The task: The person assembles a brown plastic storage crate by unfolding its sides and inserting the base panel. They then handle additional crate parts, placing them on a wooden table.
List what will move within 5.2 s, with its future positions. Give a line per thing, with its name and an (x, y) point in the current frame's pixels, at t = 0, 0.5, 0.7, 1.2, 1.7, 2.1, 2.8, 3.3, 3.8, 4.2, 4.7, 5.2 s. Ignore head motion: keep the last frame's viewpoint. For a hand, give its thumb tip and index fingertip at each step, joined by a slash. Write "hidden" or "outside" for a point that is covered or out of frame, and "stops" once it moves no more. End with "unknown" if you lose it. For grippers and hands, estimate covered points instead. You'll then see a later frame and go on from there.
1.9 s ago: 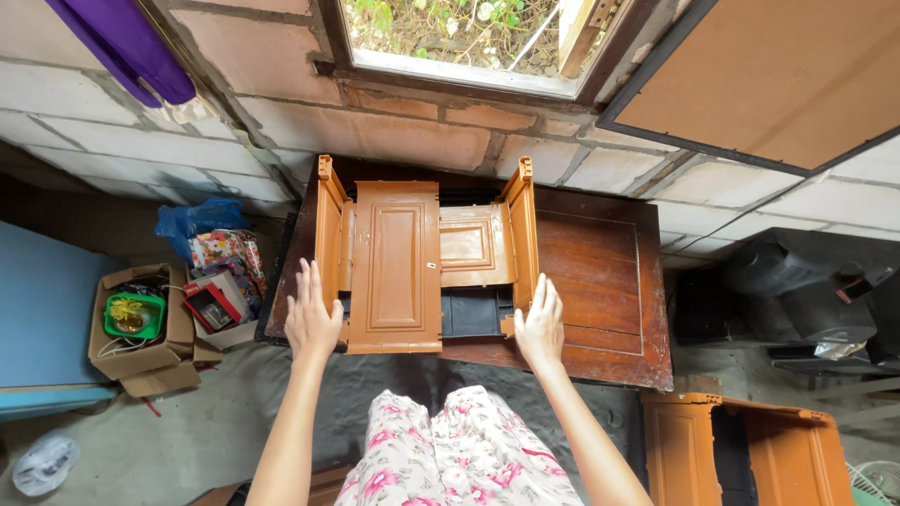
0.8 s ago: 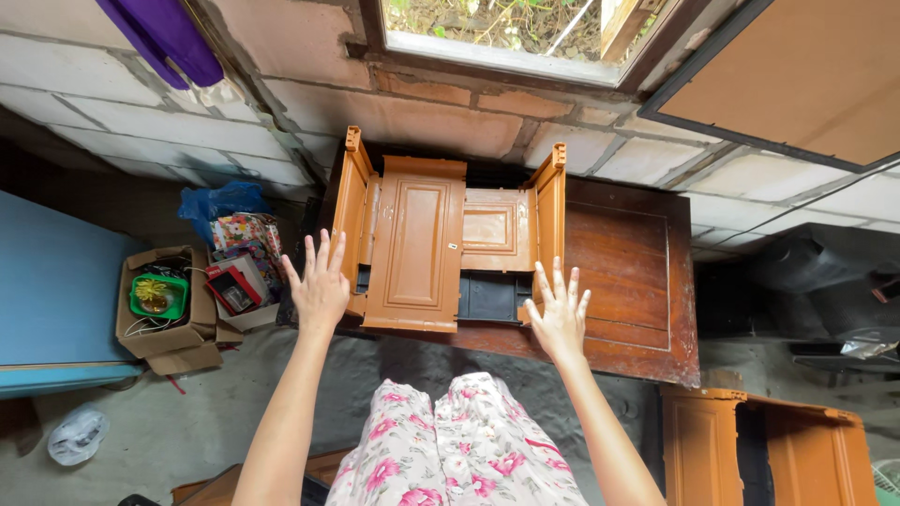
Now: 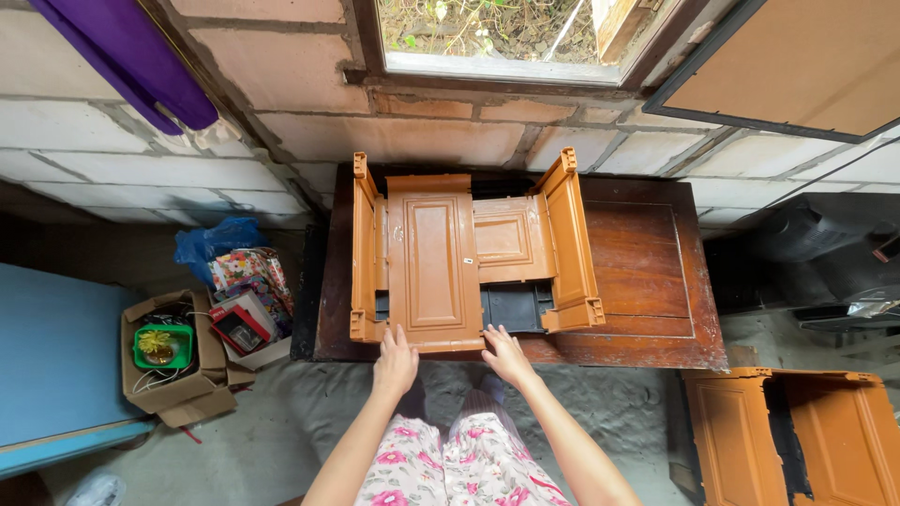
brown plastic panel with white latch: (433, 264) (437, 260) (444, 261) (450, 256) (438, 259) (447, 280) (487, 264) (473, 261) (458, 273) (450, 298) (457, 320) (550, 312)
left hand: (417, 349)/(396, 323) (421, 327)/(398, 314) (419, 321)/(398, 313) (409, 307)/(405, 295) (362, 305)/(367, 291) (339, 306)/(350, 290) (375, 309)/(354, 275) (353, 292)/(340, 260) (322, 296)/(309, 263) (316, 298)/(313, 261) (332, 295)/(344, 266) (398, 300)/(417, 277)
right hand: (482, 349)/(484, 326) (482, 330)/(492, 327) (490, 329)/(501, 324) (501, 313)/(500, 298) (522, 266)/(504, 271) (545, 238)/(545, 229) (567, 271)/(576, 261) (601, 272)/(580, 264) (576, 292)/(599, 250) (579, 309)/(582, 275) (577, 347)/(572, 318) (642, 333)/(637, 314)

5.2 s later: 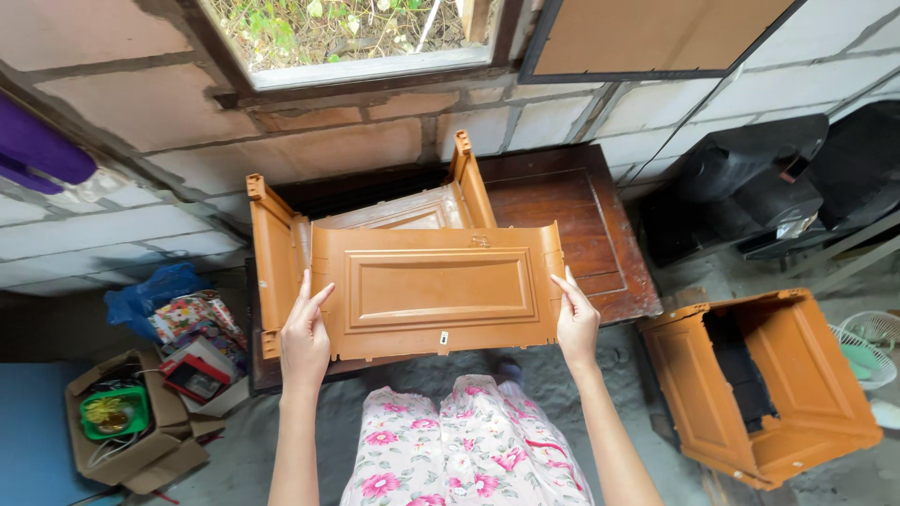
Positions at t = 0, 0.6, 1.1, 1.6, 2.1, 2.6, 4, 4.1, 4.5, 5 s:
brown plastic panel with white latch: (439, 288) (572, 287) (590, 259) (588, 264) (561, 260) (551, 255) (575, 235) stops
left hand: (316, 311)/(330, 284) (472, 299)/(471, 271) (504, 271)/(497, 236) (546, 301)/(541, 268) (555, 309)/(542, 285) (559, 316)/(543, 289) (552, 308)/(549, 275) (549, 307)/(549, 276) (545, 304)/(551, 275) (554, 314)/(551, 279)
right hand: (564, 291)/(557, 275) (679, 294)/(671, 284) (686, 299)/(682, 286) (661, 299)/(657, 287) (624, 314)/(635, 297) (602, 330)/(606, 304) (598, 317)/(600, 298) stops

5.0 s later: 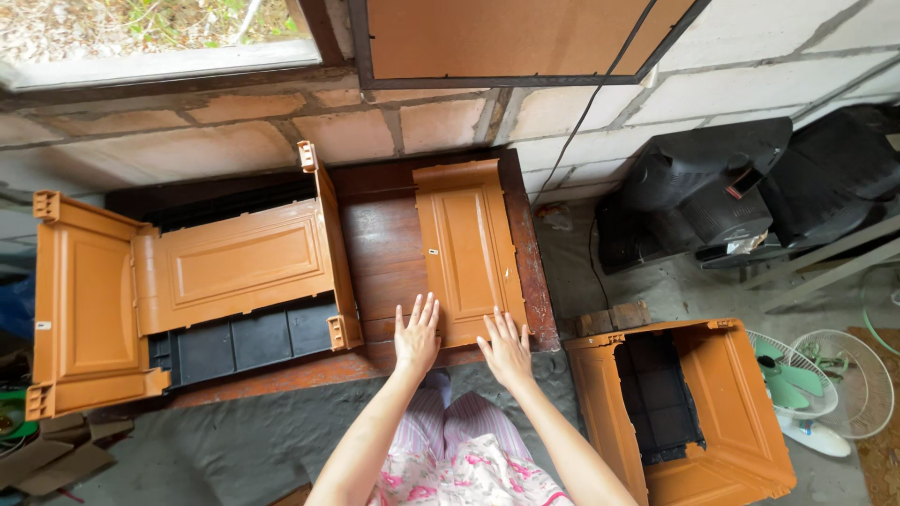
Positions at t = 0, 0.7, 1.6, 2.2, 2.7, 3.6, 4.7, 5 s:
left hand: (437, 340)/(436, 300) (405, 323)/(385, 275) (206, 349)/(146, 320) (201, 350)/(177, 315) (211, 346)/(178, 314) (208, 359)/(206, 314) (220, 357)/(214, 313) (222, 359)/(211, 312)
right hand: (479, 340)/(488, 316) (436, 308)/(443, 269) (278, 324)/(276, 270) (317, 319)/(331, 268) (320, 304)/(343, 262) (312, 292)/(350, 247) (296, 275)/(344, 250) (292, 277)/(329, 255)

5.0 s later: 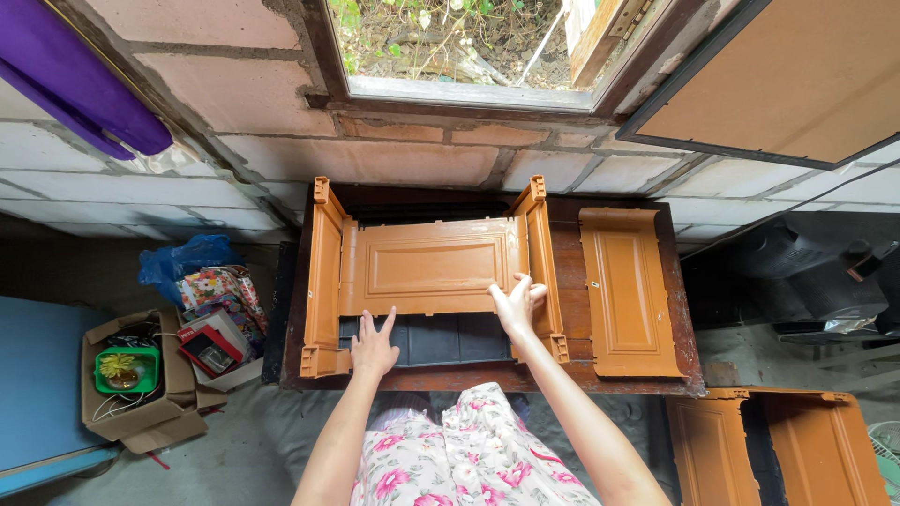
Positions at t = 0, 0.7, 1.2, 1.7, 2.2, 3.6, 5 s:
brown plastic panel: (435, 266) (432, 268) (452, 287) (480, 301) (527, 329) (561, 340) (543, 356)
left hand: (392, 352)/(392, 306) (396, 333)/(388, 301) (387, 323)/(360, 293) (386, 322)/(351, 298) (397, 345)/(390, 336) (430, 357)/(410, 322) (418, 296)/(420, 276)
right hand: (489, 289)/(520, 275) (520, 274)/(527, 270) (549, 302)/(546, 292) (586, 312)/(584, 299) (624, 321)/(625, 305) (652, 327)/(643, 297) (603, 334)/(626, 335)

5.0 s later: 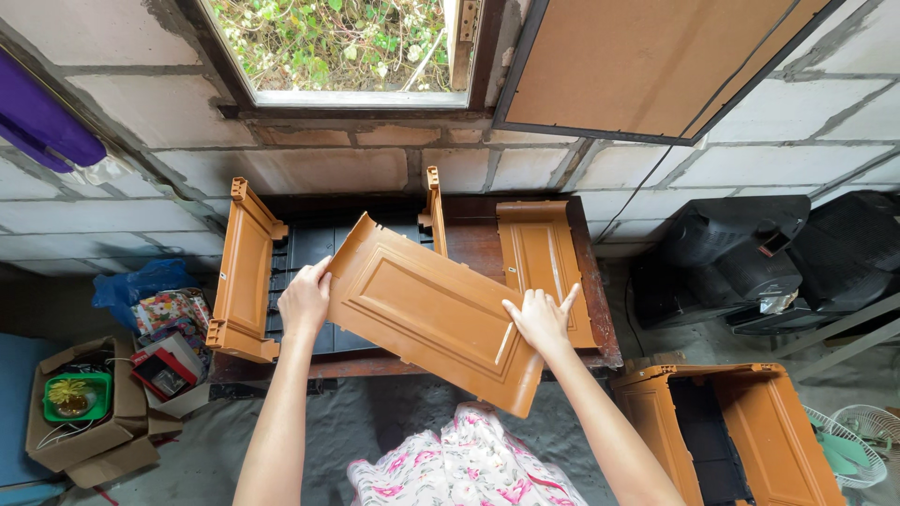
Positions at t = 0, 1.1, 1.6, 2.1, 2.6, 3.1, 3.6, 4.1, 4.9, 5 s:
brown plastic panel: (435, 313) (450, 282) (445, 271) (448, 260) (434, 254) (420, 253) (433, 251) (511, 261) (569, 293) (567, 294)
left hand: (327, 273)/(330, 256) (419, 337)/(403, 303) (450, 394)/(444, 329) (435, 372)/(442, 356) (409, 359)/(415, 348) (391, 355)/(398, 344) (409, 357)/(417, 344) (516, 364)/(520, 349) (573, 367)/(571, 356) (570, 369)/(567, 360)
right hand: (508, 303)/(533, 305) (518, 320)/(524, 325) (496, 334)/(513, 295) (476, 356)/(478, 326) (460, 361)/(449, 342) (444, 354)/(440, 339) (464, 353)/(462, 347) (563, 356)/(562, 349) (611, 365)/(608, 358) (605, 368)/(604, 362)

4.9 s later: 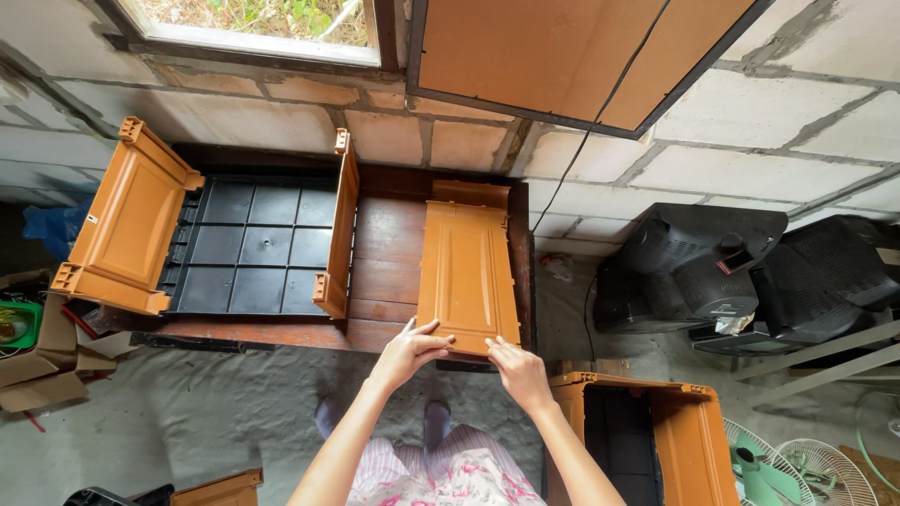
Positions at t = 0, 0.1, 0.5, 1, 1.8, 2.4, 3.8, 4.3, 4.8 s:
brown plastic panel: (467, 278) (467, 280) (467, 272) (470, 268) (465, 258) stops
black crate base with brown sides: (266, 245) (266, 245) (266, 245) (266, 245) (266, 245) (266, 245) (253, 264) (266, 262) (238, 246)
left hand: (446, 355)/(450, 343) (446, 357)/(449, 347) (443, 352)/(445, 345) (439, 349)/(450, 340) (397, 348)/(402, 315) (341, 291)/(317, 266) (228, 342)/(237, 315) (247, 320)/(257, 293) (230, 279)/(233, 262)
right hand: (494, 359)/(492, 351) (491, 361)/(492, 355) (486, 355)/(487, 351) (489, 351)/(486, 343) (466, 355)/(467, 334) (407, 322)/(406, 296) (305, 259)/(313, 222) (340, 250)/(353, 247) (342, 258)/(359, 252)

